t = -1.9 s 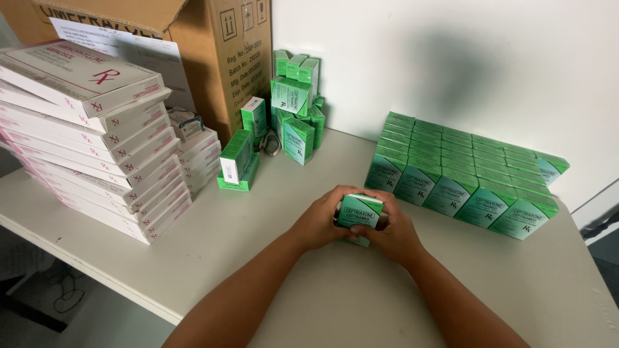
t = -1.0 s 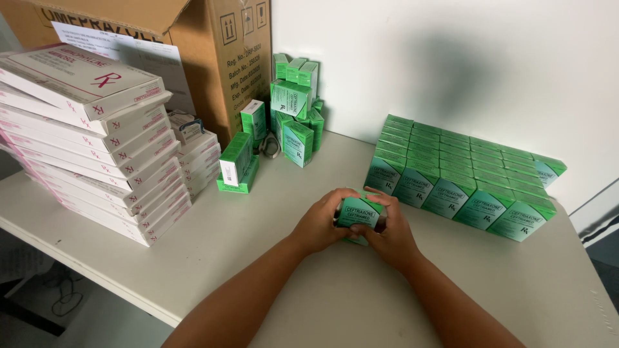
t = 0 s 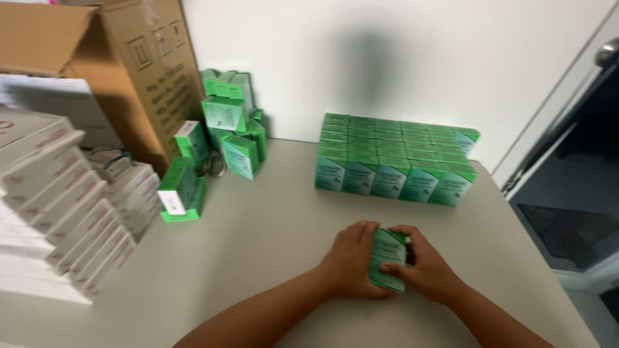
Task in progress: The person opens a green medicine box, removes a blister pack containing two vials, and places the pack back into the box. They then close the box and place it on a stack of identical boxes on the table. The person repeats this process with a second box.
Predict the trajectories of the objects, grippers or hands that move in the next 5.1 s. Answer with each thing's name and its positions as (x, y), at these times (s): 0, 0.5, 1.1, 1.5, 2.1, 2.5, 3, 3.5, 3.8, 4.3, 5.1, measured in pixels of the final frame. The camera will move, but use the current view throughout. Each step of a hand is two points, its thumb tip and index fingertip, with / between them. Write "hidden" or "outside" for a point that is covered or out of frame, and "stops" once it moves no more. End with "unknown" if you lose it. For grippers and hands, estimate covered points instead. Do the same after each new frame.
green medicine box: (388, 259) (557, 240) (532, 167) (505, 135) (494, 136) (492, 142) (477, 142) (463, 125) (462, 139) stops
green medicine box: (178, 186) (178, 186) (178, 186) (178, 186) (178, 186) (178, 186) (178, 186) (178, 186) (178, 186) (178, 186) (193, 170)
left hand: (390, 291)/(376, 223) (481, 265)/(511, 224) (475, 197)/(484, 167) (470, 191)/(473, 163) (497, 199)/(501, 158) (499, 189)/(502, 161) (386, 212)/(396, 193) (370, 224)/(378, 210) (368, 225)/(377, 212) (348, 212)/(353, 195) (199, 190)/(182, 163)
right hand: (383, 267)/(390, 231) (506, 261)/(529, 227) (483, 199)/(496, 175) (490, 154)/(477, 152) (495, 156)/(506, 150) (473, 186)/(487, 145) (468, 168)/(472, 145) (464, 149)/(461, 138) (478, 153)/(481, 128) (471, 166)/(469, 151) (301, 229)/(293, 220)

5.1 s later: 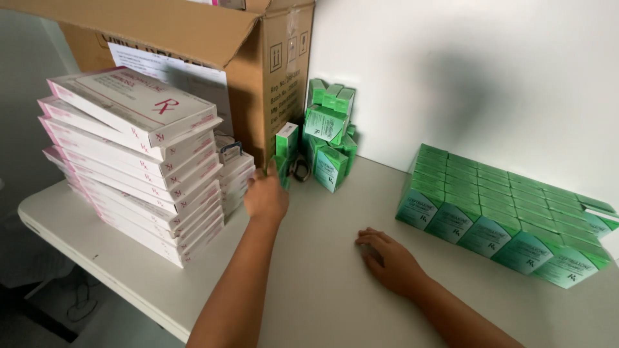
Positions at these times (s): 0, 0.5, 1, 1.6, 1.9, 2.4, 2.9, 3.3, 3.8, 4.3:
green medicine box: (278, 171) (365, 214) (378, 226) (375, 219) (376, 228) (381, 236) (375, 229) (384, 240) (379, 229) (384, 218)
left hand: (278, 191)/(270, 162) (371, 221)/(353, 177) (374, 255)/(369, 193) (378, 239)/(356, 191) (375, 241)/(366, 202) (378, 249)/(377, 212) (386, 255)/(377, 200) (381, 254)/(384, 220) (379, 244)/(377, 223) (366, 221)/(358, 192)
right hand: (365, 256)/(359, 244) (382, 246)/(387, 209) (385, 253)/(402, 200) (387, 243)/(394, 214) (381, 254)/(390, 216) (393, 238)/(396, 216) (378, 257)/(390, 219) (380, 254)/(386, 226) (387, 245)/(401, 217) (392, 236)/(406, 215)

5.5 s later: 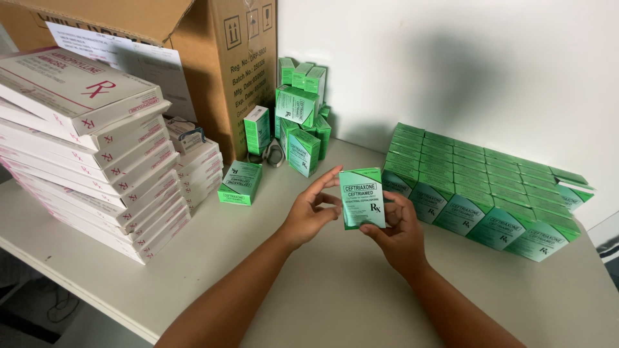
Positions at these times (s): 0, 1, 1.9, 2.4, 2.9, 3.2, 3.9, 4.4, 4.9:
green medicine box: (362, 199) (358, 198) (356, 209) (355, 197) (352, 191) (354, 192) (353, 193) (367, 207) (364, 211)
left hand: (339, 212)/(338, 168) (347, 214)/(336, 165) (367, 232)/(338, 170) (348, 219)/(331, 167) (341, 207)/(329, 161) (348, 211)/(333, 159) (329, 197)/(332, 163) (361, 226)/(360, 190) (361, 231)/(348, 185)
right hand: (364, 228)/(383, 194) (360, 230)/(375, 200) (348, 249)/(355, 208) (363, 232)/(364, 201) (370, 221)/(372, 191) (367, 224)/(361, 201) (367, 224)/(362, 201) (354, 237)/(376, 192) (361, 234)/(357, 204)

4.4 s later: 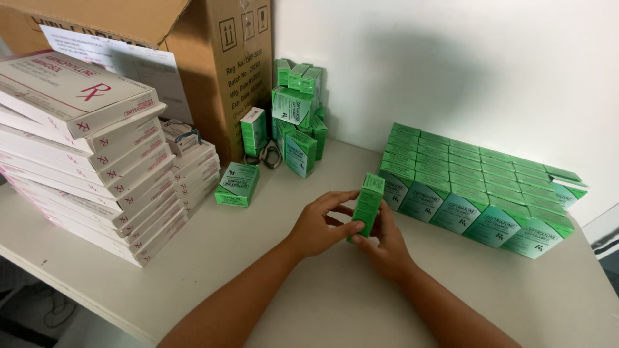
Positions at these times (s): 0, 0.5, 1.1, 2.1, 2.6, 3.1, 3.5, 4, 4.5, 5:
green medicine box: (367, 207) (364, 211) (351, 211) (353, 223) (350, 222) (344, 216) (344, 210) (346, 217) (339, 208) (342, 216)
left hand: (360, 226)/(359, 190) (360, 231)/(347, 185) (344, 236)/(347, 187) (349, 247)/(358, 202) (346, 238)/(355, 201) (340, 240)/(351, 194) (339, 237)/(348, 189) (340, 241)/(355, 197) (333, 235)/(340, 187) (335, 238)/(350, 192)
right hand: (354, 237)/(375, 191) (361, 234)/(356, 204) (366, 232)/(362, 205) (359, 233)/(358, 213) (366, 235)/(363, 231) (375, 220)/(376, 191) (372, 222)/(372, 224) (363, 222)/(373, 223) (341, 252)/(347, 213) (354, 231)/(360, 204)

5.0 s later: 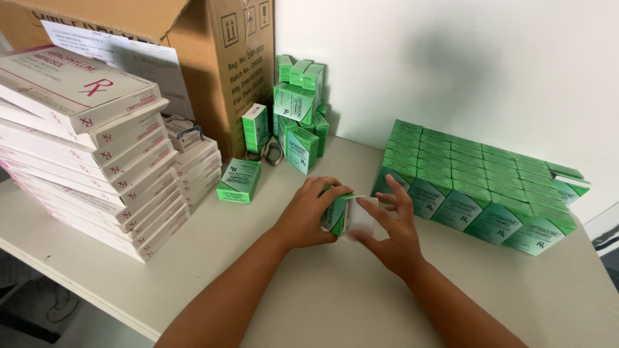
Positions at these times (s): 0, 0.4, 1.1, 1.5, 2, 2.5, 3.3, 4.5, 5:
green medicine box: (341, 215) (343, 215) (348, 218) (345, 215) (346, 217) (348, 213) (336, 203) (344, 203) (349, 217)
white blister tray with two vials: hidden hidden hidden hidden hidden (362, 211) (361, 207) (356, 257) (356, 257)
folded paper leaflet: hidden hidden hidden hidden hidden hidden hidden (335, 202) (375, 226)
left hand: (335, 237)/(350, 191) (335, 241)/(351, 182) (353, 261)/(365, 190) (352, 245)/(359, 192) (354, 247)/(360, 192) (352, 236)/(358, 186) (333, 226)/(352, 183) (344, 224)/(337, 182) (346, 237)/(372, 204)
right hand: (354, 229)/(360, 202) (345, 246)/(359, 201) (346, 249)/(363, 194) (355, 237)/(363, 195) (365, 225)/(366, 190) (362, 222)/(370, 203) (371, 217)/(371, 212) (370, 217)/(371, 204) (362, 224)/(363, 217)

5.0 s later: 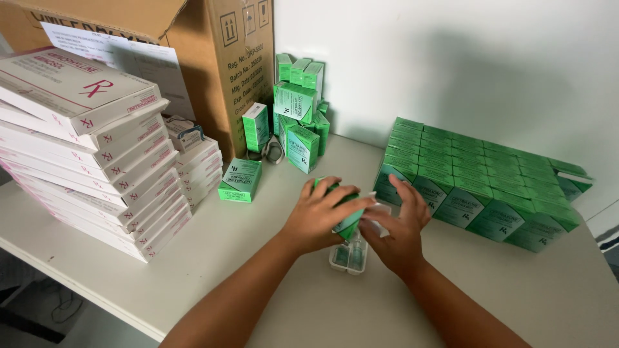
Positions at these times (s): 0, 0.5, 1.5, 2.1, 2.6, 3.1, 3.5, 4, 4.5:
green medicine box: (346, 215) (363, 230) (317, 202) (325, 243) (318, 255) stops
white blister tray with two vials: (349, 255) (349, 255) (349, 255) (349, 255) (353, 245) (365, 226) stops
folded paper leaflet: (375, 224) (375, 226) (374, 229) (377, 248) hidden hidden hidden hidden hidden
left hand: (346, 236)/(372, 202) (368, 241)/(392, 224) (332, 208)/(298, 179) (342, 226)/(309, 205) (340, 209)/(315, 195) (355, 261)/(364, 183) (352, 258)/(359, 194) (351, 261)/(361, 197) (348, 262)/(363, 187)
right hand: (362, 223)/(363, 216) (360, 228)/(367, 204) (382, 216)/(373, 213) (374, 217)/(368, 212) (353, 278)/(347, 210) (352, 247)/(373, 203) (352, 249)/(380, 193) (350, 252)/(375, 201) (349, 252)/(354, 212)

